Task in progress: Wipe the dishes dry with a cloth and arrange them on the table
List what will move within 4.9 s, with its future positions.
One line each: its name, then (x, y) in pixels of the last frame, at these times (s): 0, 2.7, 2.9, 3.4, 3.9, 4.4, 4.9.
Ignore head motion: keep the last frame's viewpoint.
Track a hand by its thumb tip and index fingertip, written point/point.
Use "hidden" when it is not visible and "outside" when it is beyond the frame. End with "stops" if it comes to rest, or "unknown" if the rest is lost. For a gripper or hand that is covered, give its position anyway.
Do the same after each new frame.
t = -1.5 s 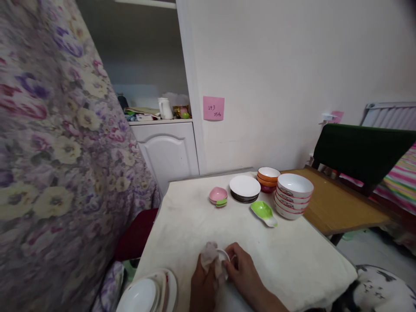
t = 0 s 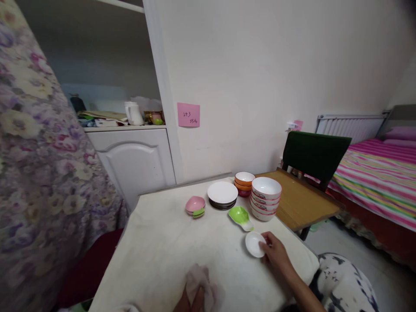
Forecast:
pale pinkish-gray cloth: hidden hidden (191, 296) (188, 290) (184, 287) (180, 285) (184, 289)
small white saucer: (255, 244) (268, 242) stops
small white saucer: hidden (167, 264) (204, 258) (198, 284) (198, 278) (194, 280) (197, 284)
right hand: (261, 242)/(260, 242) (176, 254)/(173, 255) (210, 248)/(208, 246) (200, 283)/(193, 284) (201, 283)/(195, 271) (202, 283)/(198, 273) (204, 283)/(199, 281)

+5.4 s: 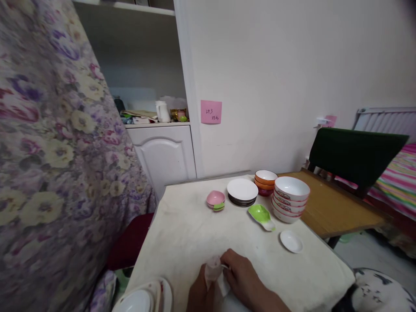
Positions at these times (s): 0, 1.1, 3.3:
pale pinkish-gray cloth: (215, 273) (212, 271) (226, 275)
small white saucer: (224, 269) (223, 270) (291, 238)
left hand: (214, 274)/(216, 265) (213, 274)/(212, 263) (225, 275)/(222, 261)
right hand: (227, 272)/(220, 270) (228, 269)/(225, 269) (301, 238)/(300, 241)

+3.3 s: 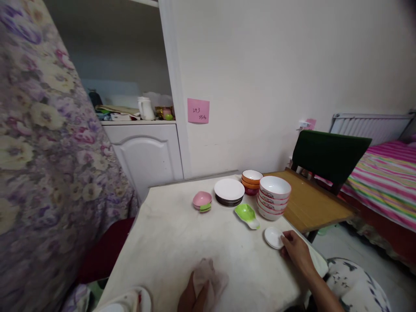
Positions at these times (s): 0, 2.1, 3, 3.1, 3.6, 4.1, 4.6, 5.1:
pale pinkish-gray cloth: (209, 279) (199, 311) (191, 279) (190, 277) (194, 276) (200, 281) (197, 278) (194, 277)
small white saucer: hidden (168, 267) (200, 267) (200, 271) (204, 274) stops
left hand: (208, 280)/(206, 265) (192, 285)/(200, 273) unknown
right hand: (283, 236)/(282, 239) (180, 253)/(178, 253) (206, 270)/(203, 261) (208, 269)/(203, 266) (210, 271)/(205, 273) (211, 276)/(203, 275) (210, 275)/(204, 268) (211, 273)/(207, 268)

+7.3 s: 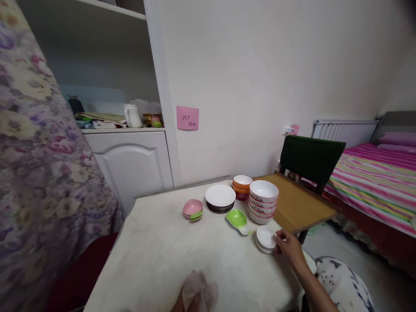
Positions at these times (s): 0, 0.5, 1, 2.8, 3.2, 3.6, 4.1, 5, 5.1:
pale pinkish-gray cloth: hidden hidden (201, 298) outside (189, 304) (183, 298) (181, 295) (179, 298) (186, 300)
small white saucer: hidden hidden hidden (162, 281) (192, 285) (192, 287) (192, 285) (190, 288) (194, 288)
right hand: (274, 235)/(277, 239) (273, 239)/(273, 239) (275, 239)/(274, 237) (177, 266)/(177, 265) (205, 275)/(199, 275) (201, 290)/(193, 280) (202, 288)/(195, 277) (201, 288)/(194, 282) (202, 289)/(192, 290)

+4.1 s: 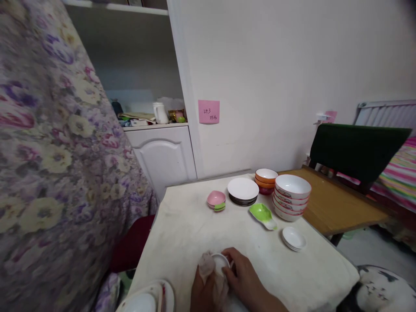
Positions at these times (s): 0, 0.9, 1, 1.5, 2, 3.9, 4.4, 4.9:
pale pinkish-gray cloth: (211, 272) (208, 274) (214, 277) (214, 271) (211, 270) hidden hidden (224, 273)
small white saucer: (220, 265) (220, 268) (223, 268) (223, 267) (221, 264) (257, 254) (294, 231) (293, 232)
right hand: (229, 269)/(222, 259) (228, 269)/(222, 263) (230, 271)/(220, 270) (229, 271)/(221, 260) (231, 267)/(225, 258) (271, 253)/(266, 247) (304, 234)/(306, 233) (302, 235)/(302, 232)

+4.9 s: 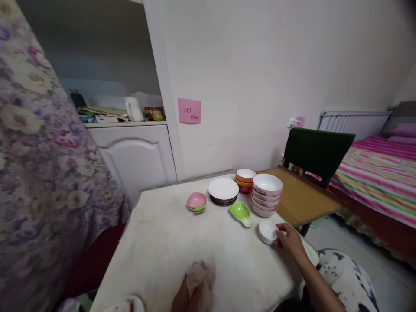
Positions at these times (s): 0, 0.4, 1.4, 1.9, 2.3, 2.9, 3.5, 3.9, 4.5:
pale pinkish-gray cloth: (201, 280) (202, 281) hidden hidden hidden (191, 289) (197, 288) (198, 287) (190, 281)
small white saucer: hidden hidden outside outside (138, 293) (198, 278) (204, 277) (204, 277) (199, 274)
right hand: (276, 231)/(275, 229) (277, 231)/(275, 229) outside outside (157, 274)/(156, 272) (207, 269)/(200, 273) (210, 278)/(200, 280) (210, 280)/(199, 280) (209, 276)/(203, 269)

